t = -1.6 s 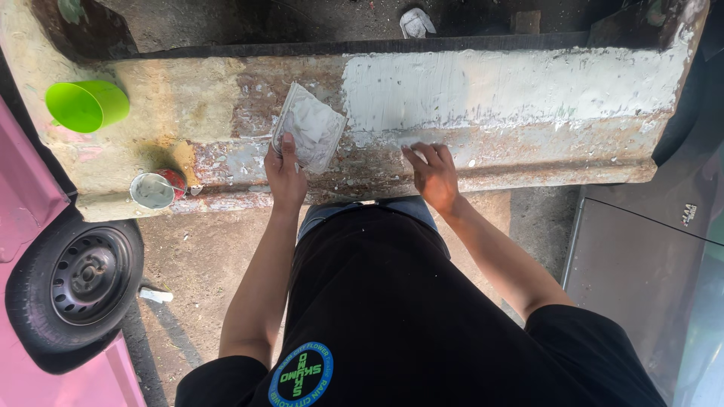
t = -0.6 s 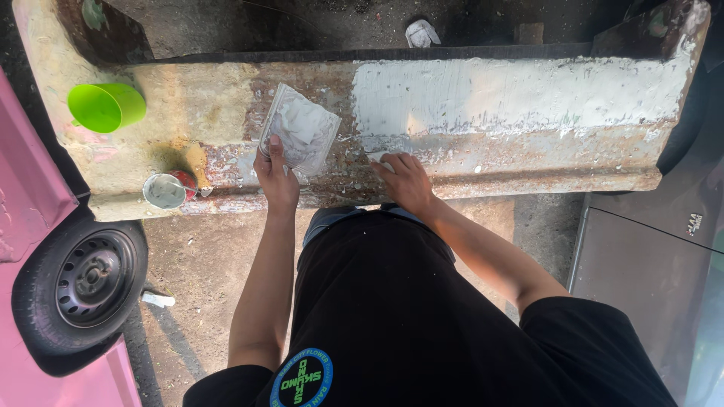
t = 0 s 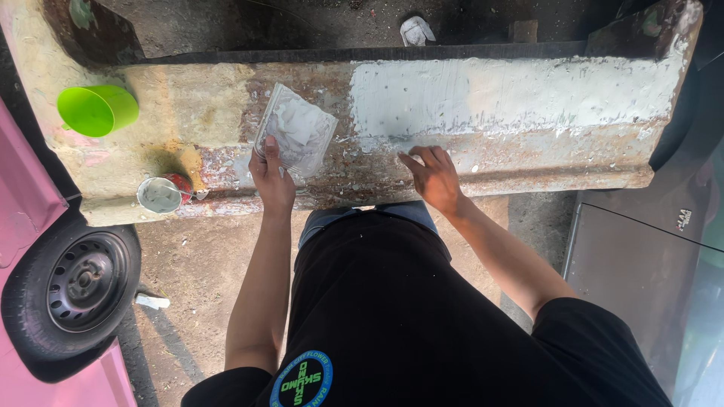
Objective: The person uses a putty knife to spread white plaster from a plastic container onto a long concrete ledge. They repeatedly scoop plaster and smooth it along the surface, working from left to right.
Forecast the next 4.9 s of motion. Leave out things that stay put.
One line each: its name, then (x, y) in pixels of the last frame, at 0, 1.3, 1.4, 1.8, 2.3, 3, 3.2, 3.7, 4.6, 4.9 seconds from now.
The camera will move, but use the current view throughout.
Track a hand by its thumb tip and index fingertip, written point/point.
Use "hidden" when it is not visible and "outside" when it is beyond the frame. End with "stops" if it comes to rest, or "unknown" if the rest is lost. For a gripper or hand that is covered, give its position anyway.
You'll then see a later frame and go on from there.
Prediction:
clear square plastic case used as a putty palette: (295, 130) (427, 143) (434, 144) (435, 153) (380, 155) (368, 142) (357, 142) (352, 140) (354, 128) (370, 124)
small flat putty spreader: (404, 148) (447, 131) (453, 127) (446, 139) (447, 113) (434, 138) (440, 146) (437, 146) (444, 106) (443, 135)
left hand: (269, 140)/(282, 135) (415, 146)/(416, 147) (424, 148)/(425, 145) (428, 156)/(424, 147) (369, 162)/(371, 159) (353, 144)/(357, 143) (342, 143)/(348, 146) (335, 143)/(342, 142) (333, 132)/(340, 128) (347, 130)/(354, 127)
right hand: (420, 152)/(400, 143) (458, 133)/(452, 122) (466, 129)/(459, 118) (455, 141)/(448, 133) (455, 127)/(444, 116) (440, 152)/(428, 141) (449, 157)/(436, 142) (444, 153)/(430, 140) (460, 117)/(437, 106) (451, 142)/(436, 132)

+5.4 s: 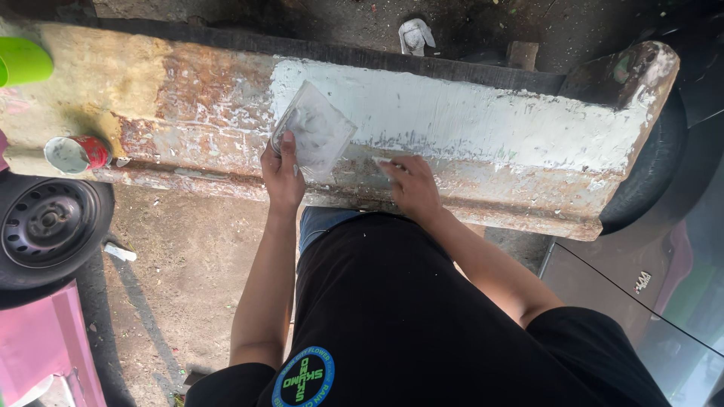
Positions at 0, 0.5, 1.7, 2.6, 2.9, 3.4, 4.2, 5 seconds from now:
clear square plastic case used as a putty palette: (313, 127) (379, 139) (255, 140) (261, 131) (288, 138) (300, 138) (299, 133) (314, 133)
small flat putty spreader: (384, 164) (403, 141) (412, 123) (408, 164) (402, 150) (393, 136) (386, 177) (410, 139)
left hand: (286, 136)/(299, 132) (367, 153)/(372, 139) (249, 164)/(251, 152) (234, 134)/(235, 118) (261, 136)/(264, 120) (273, 136)/(276, 119) (272, 131)/(275, 114) (289, 129)/(293, 114)
right hand: (389, 172)/(380, 160) (402, 142)/(399, 132) (405, 125)/(403, 123) (423, 168)/(423, 163) (401, 169)/(395, 155) (395, 171)/(385, 155) (393, 194)/(380, 178) (407, 169)/(399, 154)

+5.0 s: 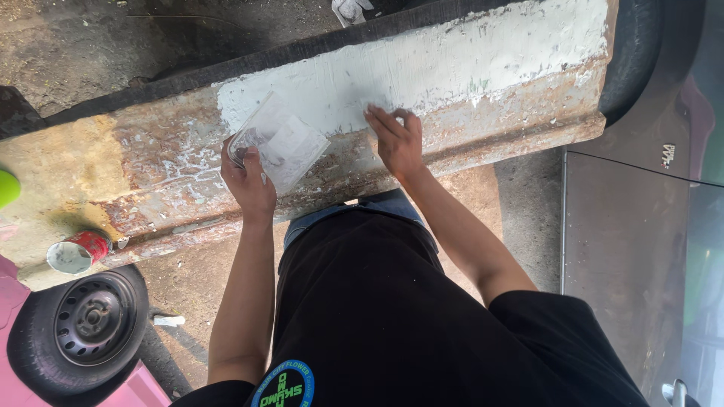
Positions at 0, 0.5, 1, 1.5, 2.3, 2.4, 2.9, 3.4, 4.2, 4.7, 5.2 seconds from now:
clear square plastic case used as a putty palette: (278, 142) (278, 147) (262, 146) (254, 138) (247, 139) (245, 138) (265, 135) (309, 124) (365, 129) (347, 126) (366, 120)
small flat putty spreader: (377, 110) (372, 114) (362, 125) (359, 128) (367, 127) (370, 149) (383, 138) (388, 135) (385, 107) (416, 95) (382, 107)
left hand: (252, 148)/(250, 132) (251, 158)/(249, 142) (235, 158)/(234, 142) (226, 145)/(223, 128) (217, 147)/(215, 132) (217, 149)/(214, 132) (237, 144)/(236, 129) (288, 133)/(286, 118) (346, 139)/(341, 121) (332, 142)/(321, 122) (357, 139)/(348, 115)
right hand: (386, 140)/(371, 128) (378, 134)/(363, 124) (366, 143)/(354, 134) (368, 146)/(350, 138) (380, 140)/(357, 131) (380, 153)/(362, 141) (393, 146)/(374, 135) (395, 152)/(379, 143) (395, 106)/(389, 96) (406, 101)/(402, 90) (390, 104)/(384, 95)

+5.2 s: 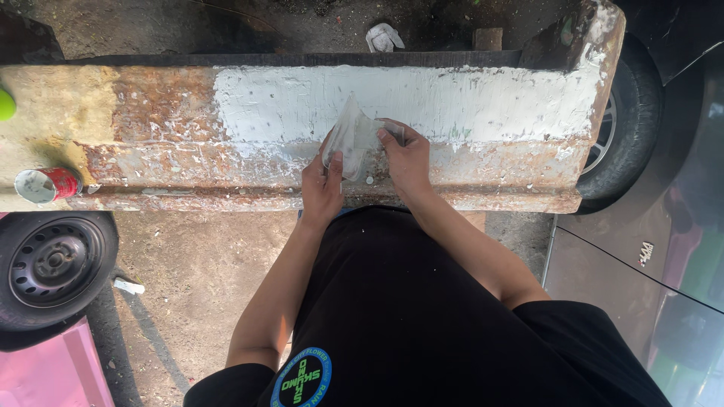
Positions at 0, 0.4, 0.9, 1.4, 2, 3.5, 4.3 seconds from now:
clear square plastic case used as a putty palette: (351, 138) (345, 134) (357, 138) (311, 143) (291, 134) (174, 157) (119, 186)
small flat putty spreader: (374, 132) (359, 138) (378, 110) (409, 134) (374, 165) (298, 153) (211, 172)
left hand: (337, 153)/(336, 130) (352, 161)/(334, 127) (340, 155)/(344, 141) (286, 159)/(299, 147) (264, 154)/(283, 139) (183, 172)/(195, 161) (148, 194)/(148, 187)
right hand: (381, 131)/(379, 122) (366, 138)/(363, 130) (382, 107)/(380, 97) (411, 136)/(407, 127) (386, 176)/(371, 162) (301, 156)/(310, 149) (217, 175)/(222, 168)

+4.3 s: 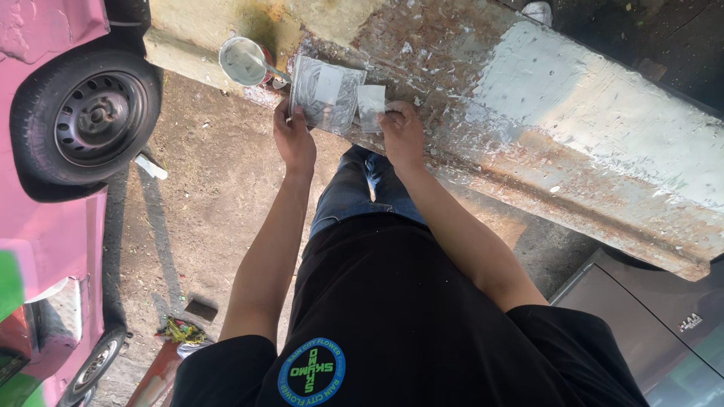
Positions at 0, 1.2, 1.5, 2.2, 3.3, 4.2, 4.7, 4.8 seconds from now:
clear square plastic case used as a putty palette: (326, 96) (310, 82) (310, 82) (310, 82) (310, 82) (327, 137) (251, 111) (247, 110)
small flat putty spreader: (371, 105) hidden hidden (285, 90) (375, 90) (344, 126) (362, 111) (366, 98)
thin dark-handled scooping stick: (275, 74) (288, 79) (327, 86) (306, 74) (269, 67) stops
left hand: (297, 102)/(294, 93) (290, 108)/(272, 52) (289, 110)/(271, 55) (290, 111)/(274, 55) (285, 101)/(258, 96) (310, 104)/(320, 92) (235, 73)/(249, 63) (234, 70)/(246, 59)
right hand: (379, 112)/(384, 105) (295, 88)/(279, 73) (288, 86)/(275, 75) (296, 83)/(294, 74) (388, 91)/(394, 77) (377, 139)/(359, 135) (377, 124)/(371, 120) (378, 117)/(379, 107)

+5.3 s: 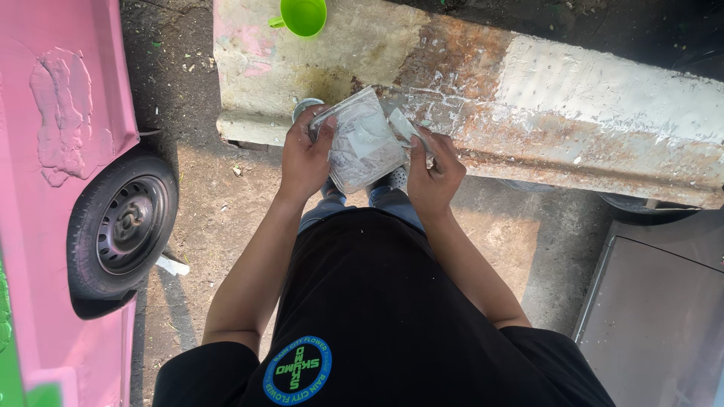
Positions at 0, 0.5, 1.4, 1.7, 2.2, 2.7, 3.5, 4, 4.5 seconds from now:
clear square plastic case used as a putty palette: (359, 140) (360, 146) (341, 151) (364, 142) (365, 141) (358, 147) (363, 152) (367, 148) (361, 144)
small flat putty spreader: (403, 124) (391, 128) (408, 117) (376, 141) (369, 146) (366, 160) (392, 138) (380, 154) (397, 147)
left hand: (334, 119)/(334, 110) (341, 124)/(337, 110) (321, 126)/(322, 116) (346, 136)/(344, 118) (341, 135)/(341, 117) (339, 134)/(342, 117) (338, 128)/(342, 115) (349, 137)/(348, 118) (331, 123)/(333, 113)
right hand: (411, 140)/(415, 127) (401, 136)/(397, 122) (424, 126)/(419, 112) (383, 156)/(378, 136) (391, 166)/(378, 145) (384, 171)/(368, 154) (406, 152)/(390, 145) (400, 149)/(394, 140) (413, 166)/(399, 154)

